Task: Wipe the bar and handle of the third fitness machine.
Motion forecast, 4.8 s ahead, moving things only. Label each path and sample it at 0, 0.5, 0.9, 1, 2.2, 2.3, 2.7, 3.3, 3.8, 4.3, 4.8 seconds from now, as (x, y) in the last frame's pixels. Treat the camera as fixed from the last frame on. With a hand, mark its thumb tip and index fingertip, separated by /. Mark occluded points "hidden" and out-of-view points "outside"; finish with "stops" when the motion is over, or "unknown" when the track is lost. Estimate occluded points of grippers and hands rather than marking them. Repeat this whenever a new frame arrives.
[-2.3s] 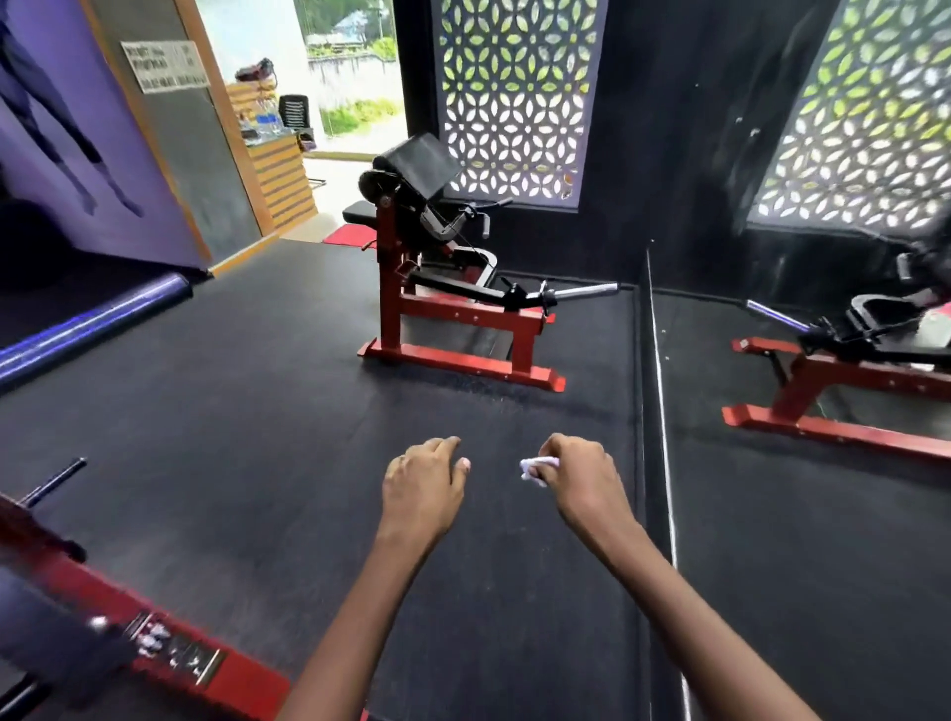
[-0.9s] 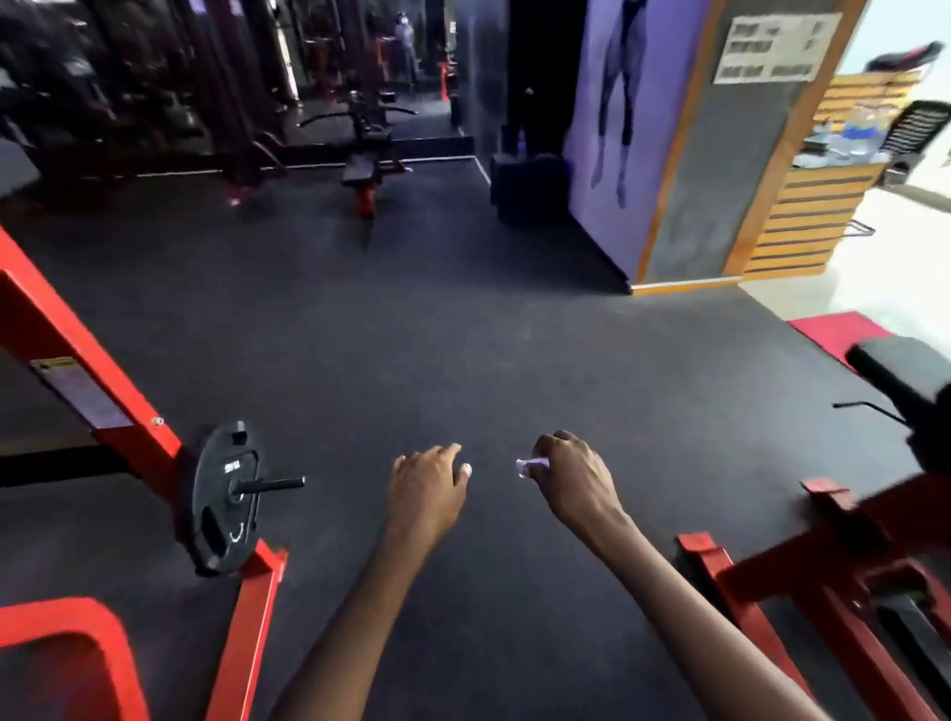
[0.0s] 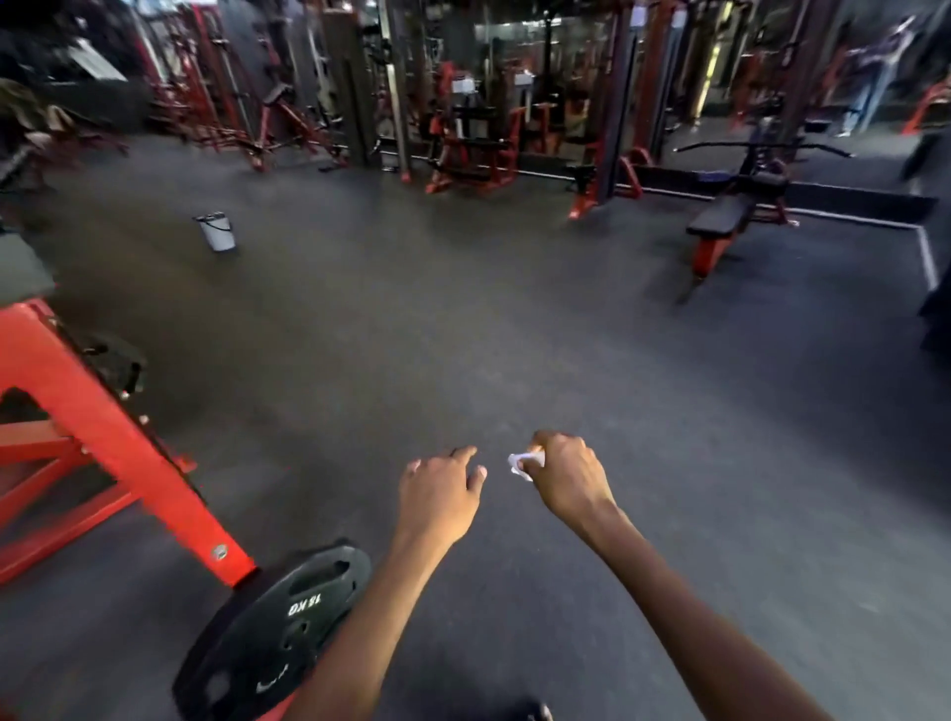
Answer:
crumpled white wipe: (525, 462) (460, 304) (387, 232) (366, 229) (176, 192) (158, 193) (68, 184) outside outside outside outside
left hand: (479, 465)/(472, 445) (430, 306)/(422, 303) (372, 244)/(360, 244) (353, 238)/(342, 239) (170, 195)/(159, 199) (152, 194)/(142, 198) (59, 188)/(51, 194) outside outside outside outside
right hand: (526, 459)/(534, 462) (459, 299)/(465, 304) (382, 228)/(389, 232) (363, 225)/(368, 229) (174, 191)/(178, 193) (155, 192)/(160, 194) (66, 186)/(72, 183) outside outside outside outside

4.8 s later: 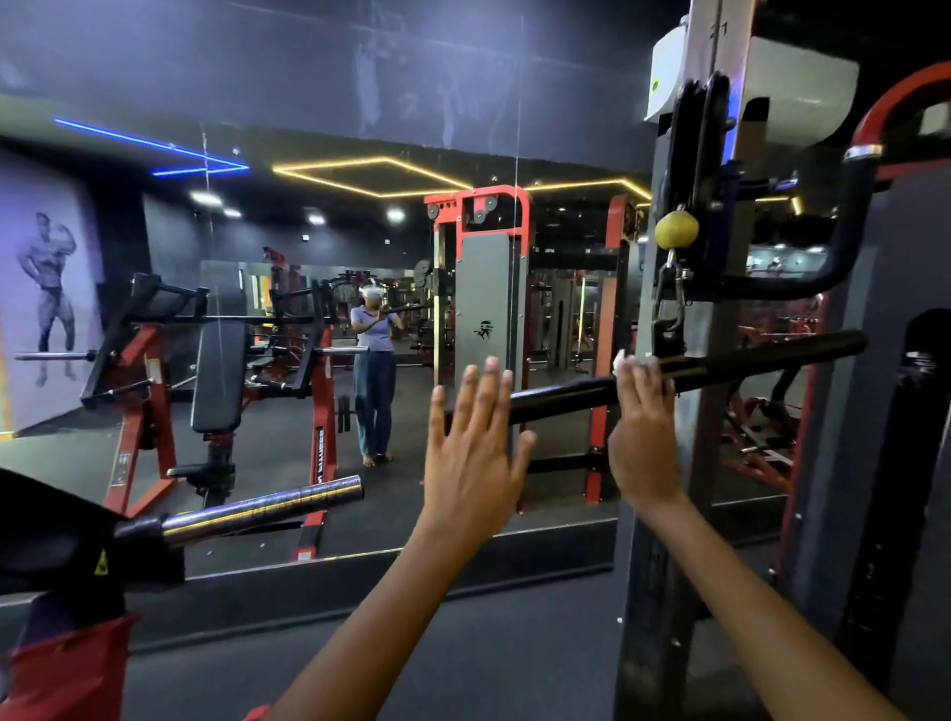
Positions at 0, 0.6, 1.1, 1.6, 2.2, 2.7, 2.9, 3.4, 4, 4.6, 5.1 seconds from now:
crumpled white wipe: (621, 363) (567, 371) (597, 357) (503, 372) (582, 439) (620, 401) (508, 427) (501, 415) (520, 359) (557, 369) (718, 373)
black straight cable bar: (669, 376) (655, 375) (651, 373) (646, 372) (645, 373) (642, 374) (644, 373) (638, 376) (643, 374) (655, 372) (641, 377)
left hand: (522, 427)/(497, 364) (517, 406)/(494, 378) (501, 412)/(484, 383) (479, 410)/(459, 381) (472, 415)/(459, 379) (471, 422)/(453, 383) (475, 427)/(457, 389) (452, 423)/(431, 378) (452, 430)/(426, 385) (474, 445)/(447, 397) (619, 384)/(593, 342)
right hand: (646, 417)/(628, 362) (624, 408)/(580, 369) (622, 392)/(604, 358) (514, 397)/(502, 372) (580, 442)/(583, 417) (621, 409)/(620, 396) (528, 430)/(521, 406) (513, 428)/(503, 418) (533, 389)/(530, 347) (608, 399)/(568, 369) (741, 407)/(736, 364)

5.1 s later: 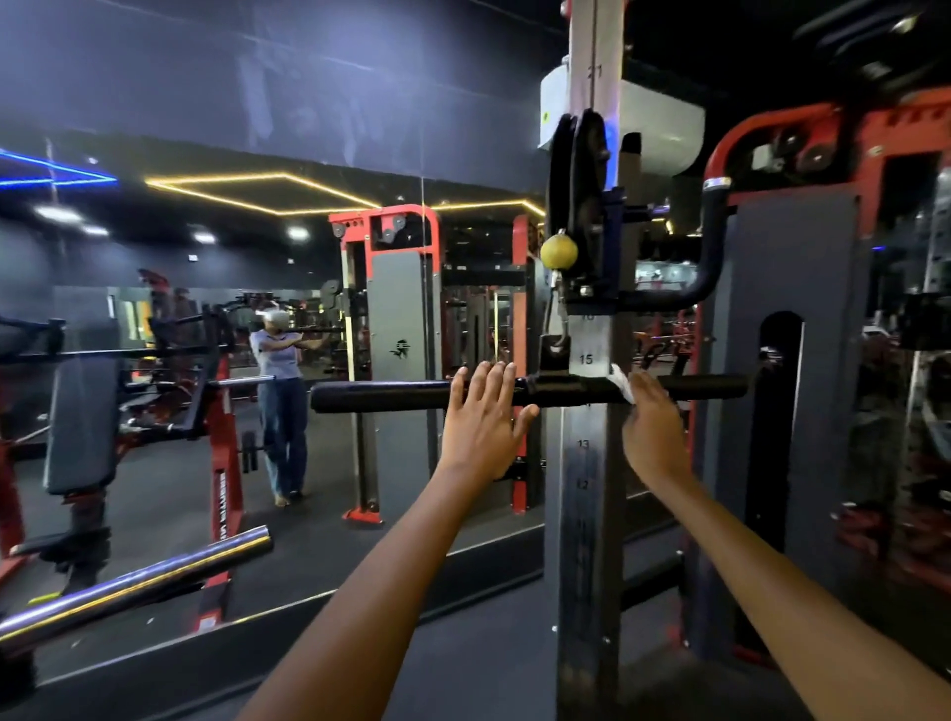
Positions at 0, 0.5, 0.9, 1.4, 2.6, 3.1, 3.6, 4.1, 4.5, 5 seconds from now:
crumpled white wipe: (621, 382) (564, 371) (565, 363) (545, 363) (626, 347) (680, 389) (658, 376) (634, 364) (558, 365) (563, 375)
black straight cable bar: (554, 391) (532, 386) (525, 386) (521, 387) (523, 386) (517, 387) (543, 389) (548, 390) (537, 388) (533, 387)
left hand: (534, 402)/(507, 360) (507, 406)/(487, 388) (495, 407)/(480, 383) (495, 407)/(478, 382) (501, 406)/(477, 382) (499, 405)/(474, 377) (530, 416)/(501, 380) (539, 418)/(503, 390) (524, 417)/(494, 388) (512, 417)/(488, 387)
right hand: (643, 412)/(636, 373) (594, 398)/(569, 358) (584, 386)/(564, 353) (563, 386)/(541, 358) (653, 379)/(626, 346) (669, 378)/(661, 383) (679, 368)/(671, 357) (644, 390)/(654, 349) (577, 406)/(553, 366) (591, 408)/(571, 376)

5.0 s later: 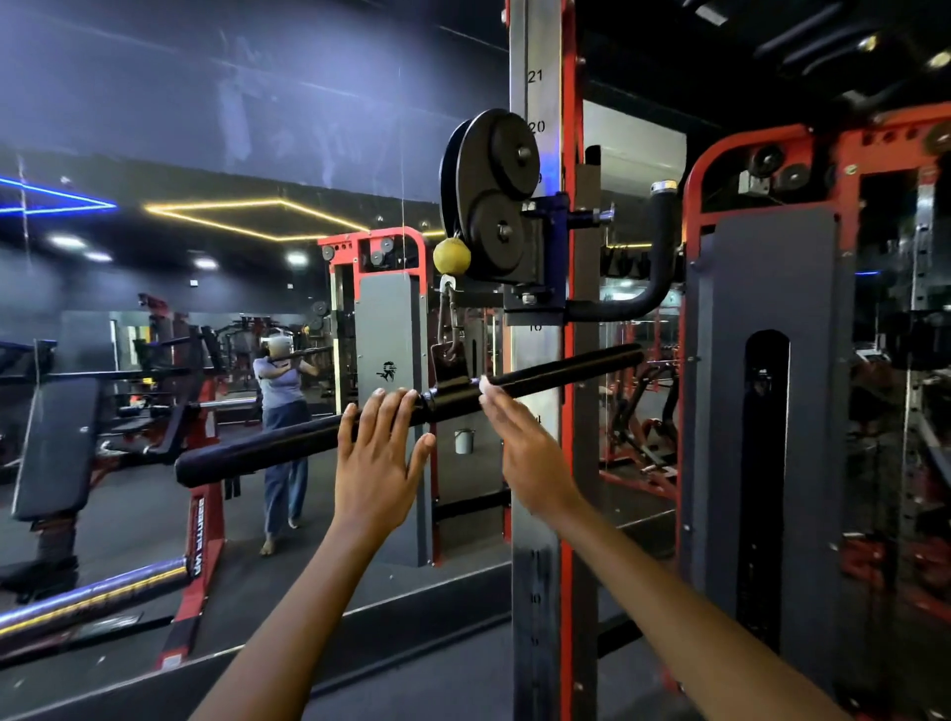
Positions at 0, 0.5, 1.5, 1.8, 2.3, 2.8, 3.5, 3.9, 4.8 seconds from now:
crumpled white wipe: (486, 385) (567, 389) (598, 385) (518, 409) (583, 356) (545, 374) (484, 409) (481, 411) (408, 433)
black straight cable bar: (453, 398) (454, 397) (470, 399) (470, 398) (466, 399) (456, 399) (444, 397) (443, 397) (434, 395)
left hand: (427, 432)/(408, 399) (428, 433)/(409, 395) (445, 435)/(422, 397) (443, 436)/(422, 398) (438, 439)/(420, 398) (360, 418)/(339, 388) (326, 445)/(307, 409) (320, 449)/(307, 408) (224, 452)/(232, 411)
right hand: (516, 421)/(495, 386) (566, 374)/(570, 369) (604, 388)/(612, 374) (534, 412)/(526, 395) (593, 376)/(588, 350) (565, 417)/(559, 361) (482, 408)/(480, 415) (488, 416)/(489, 404) (412, 432)/(412, 414)

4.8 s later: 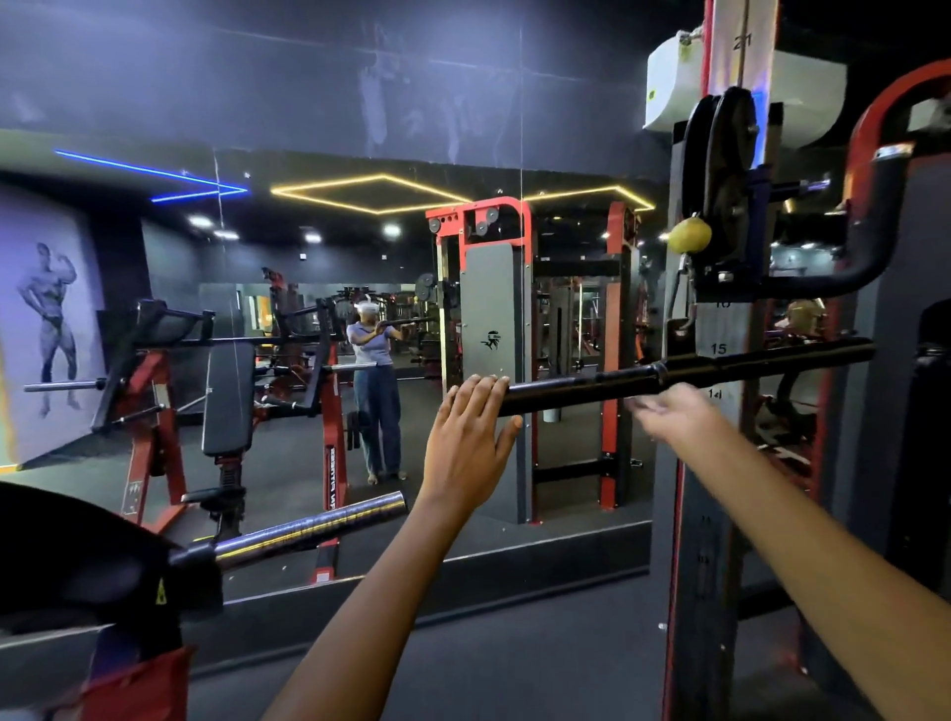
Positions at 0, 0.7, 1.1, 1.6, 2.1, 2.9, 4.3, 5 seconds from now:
crumpled white wipe: (642, 403) (623, 411) (572, 423) (550, 386) (584, 379) (638, 368) outside outside
left hand: (516, 412)/(501, 380) (512, 427)/(497, 384) (509, 431)/(490, 386) (507, 440)/(487, 399) (510, 443)/(487, 402) (535, 433)/(510, 397) outside outside
right hand: (650, 403)/(642, 387) (623, 410)/(623, 402) (565, 425)/(557, 404) (574, 426)/(544, 395) (539, 414)/(518, 391) (654, 401)/(638, 366) outside outside

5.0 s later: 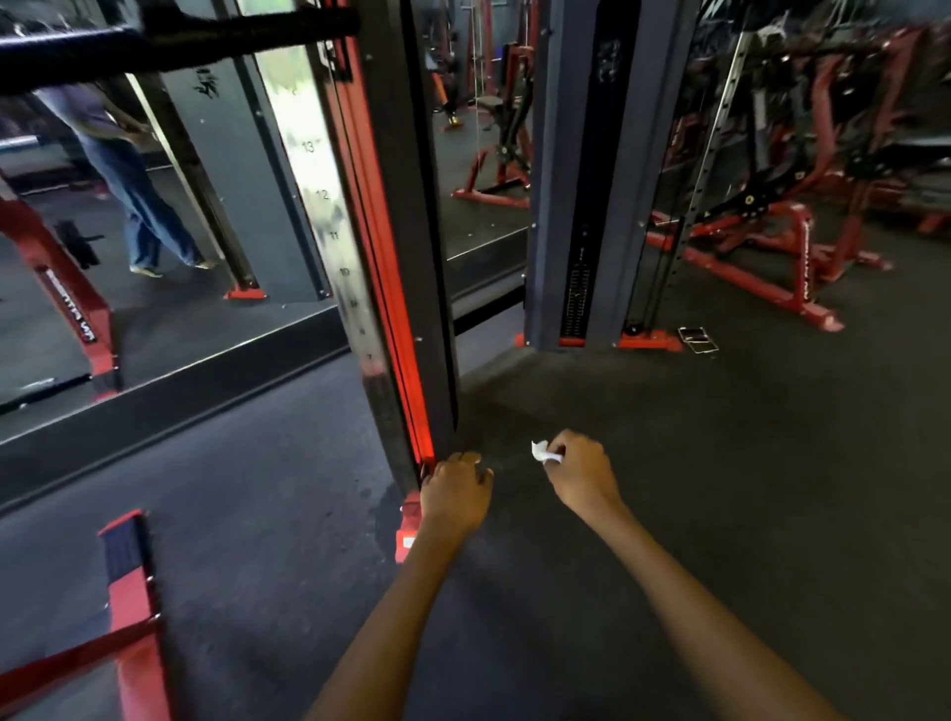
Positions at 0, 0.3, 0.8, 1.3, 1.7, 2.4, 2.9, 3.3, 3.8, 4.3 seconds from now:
crumpled white wipe: (544, 452) (550, 339) (460, 165) outside outside outside outside outside outside outside
left hand: (488, 467)/(483, 458) (496, 365)/(491, 364) (437, 180)/(425, 169) outside outside outside outside outside stops
right hand: (551, 456)/(550, 458) (554, 346)/(552, 345) (463, 169)/(465, 170) outside outside outside outside outside outside outside

